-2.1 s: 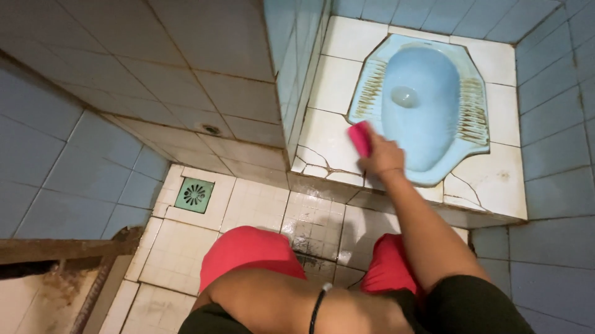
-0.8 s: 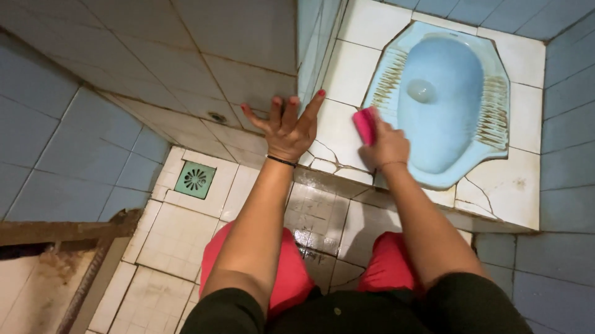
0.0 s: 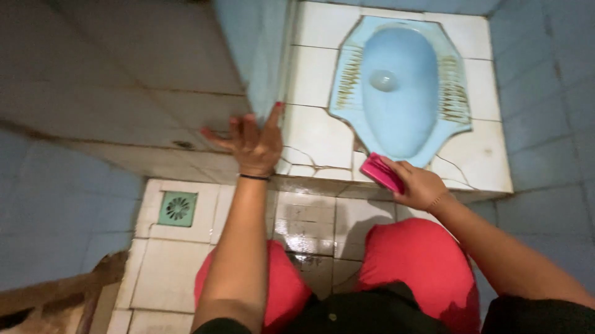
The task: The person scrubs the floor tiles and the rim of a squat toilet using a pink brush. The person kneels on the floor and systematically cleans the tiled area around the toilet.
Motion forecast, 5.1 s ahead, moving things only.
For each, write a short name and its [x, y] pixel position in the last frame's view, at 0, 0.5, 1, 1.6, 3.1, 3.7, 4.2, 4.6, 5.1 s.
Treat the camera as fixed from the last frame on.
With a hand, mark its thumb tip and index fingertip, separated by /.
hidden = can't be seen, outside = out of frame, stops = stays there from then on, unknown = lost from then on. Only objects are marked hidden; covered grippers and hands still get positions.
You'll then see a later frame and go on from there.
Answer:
pink scrub brush: [382, 173] [451, 176] [490, 148] [449, 167] [487, 152] [451, 164] [488, 167] [481, 169] [484, 138]
right hand: [396, 195]/[384, 156] [453, 192]/[472, 157] [470, 166]/[502, 139] [449, 183]/[473, 149] [472, 169]/[501, 139] [446, 178]/[470, 146] [475, 181]/[506, 150] [469, 180]/[498, 150] [472, 157]/[502, 129]

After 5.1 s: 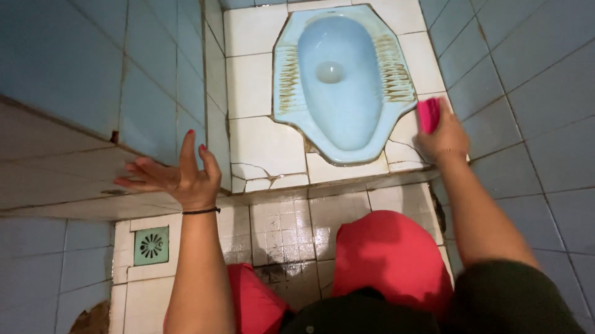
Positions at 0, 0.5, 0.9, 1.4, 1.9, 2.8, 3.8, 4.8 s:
pink scrub brush: [428, 115] [405, 151] [396, 150] [266, 176] [255, 175] [257, 155] [290, 146] [256, 170]
right hand: [420, 137]/[443, 103] [406, 167]/[421, 131] [399, 162]/[415, 127] [280, 189]/[260, 160] [267, 187]/[256, 157] [262, 176]/[258, 144] [286, 169]/[287, 132] [264, 184]/[256, 152]

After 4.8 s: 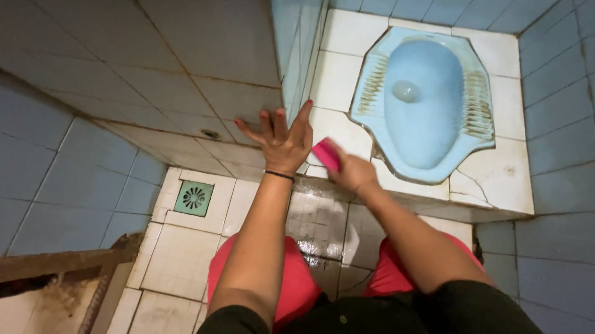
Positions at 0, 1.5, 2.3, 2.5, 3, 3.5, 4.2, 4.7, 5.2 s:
pink scrub brush: [327, 156] [357, 141] [341, 119] [322, 143] [356, 131] [362, 136] [412, 178] [485, 174] [505, 164]
right hand: [331, 170]/[332, 139] [353, 160]/[358, 128] [336, 137]/[344, 106] [325, 156]/[326, 124] [354, 148]/[353, 120] [362, 150]/[367, 121] [417, 191]/[415, 158] [477, 183]/[503, 158] [489, 175]/[516, 152]

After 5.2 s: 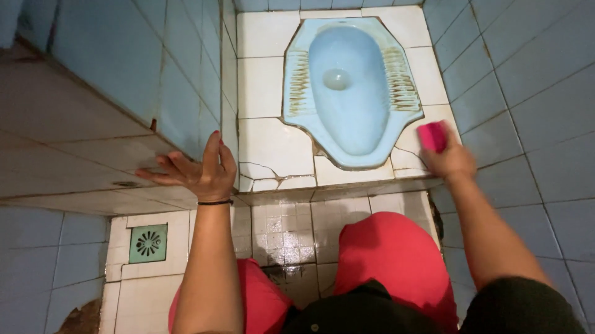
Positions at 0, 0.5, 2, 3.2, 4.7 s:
pink scrub brush: [432, 137] [442, 145] [419, 151] [415, 156] [422, 163]
right hand: [421, 151]/[440, 124] [431, 156]/[452, 130] [412, 164]/[429, 134] [414, 170]/[430, 140] [413, 184]/[423, 150]

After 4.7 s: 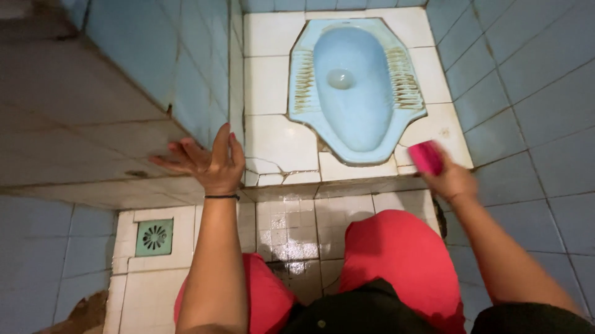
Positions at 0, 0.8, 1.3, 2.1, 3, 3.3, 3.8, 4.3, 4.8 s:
pink scrub brush: [425, 159] [418, 155] [393, 179] [448, 108] [302, 154] [304, 148] [279, 141] [248, 142] [252, 146]
left hand: [224, 135]/[226, 127] [226, 135]/[226, 126] [226, 134]/[225, 125] [220, 134]/[225, 122] [247, 139]/[235, 121] [258, 145]/[248, 126] [172, 139]/[117, 129] [181, 133]/[115, 120] [178, 132]/[112, 119]
right hand: [416, 179]/[426, 146] [408, 177]/[417, 142] [396, 194]/[400, 159] [437, 116]/[463, 96] [307, 161]/[301, 134] [292, 155]/[296, 124] [265, 147]/[278, 109] [238, 145]/[260, 111] [240, 147]/[265, 124]

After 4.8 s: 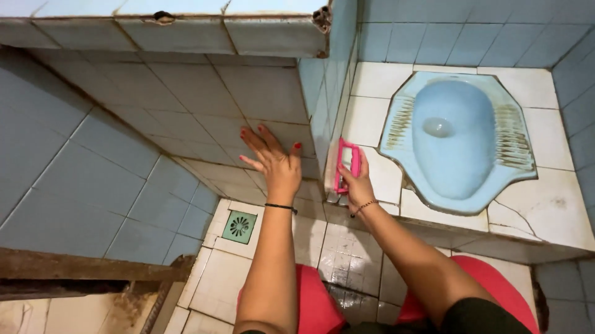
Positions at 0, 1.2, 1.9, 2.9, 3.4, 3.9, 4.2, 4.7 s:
pink scrub brush: [347, 168] [342, 187] [345, 188] [346, 196] [307, 210] [290, 190] [285, 198] [271, 189]
left hand: [299, 142]/[261, 125] [299, 143]/[261, 126] [300, 143]/[262, 126] [346, 201]/[349, 203] [291, 209]/[300, 210] [277, 186]/[277, 198] [275, 188]/[272, 200] [266, 183]/[265, 190]
right hand: [337, 166]/[362, 152] [328, 177]/[355, 164] [330, 181]/[357, 167] [356, 227]/[347, 199] [362, 206]/[355, 187] [360, 214]/[351, 199] stops

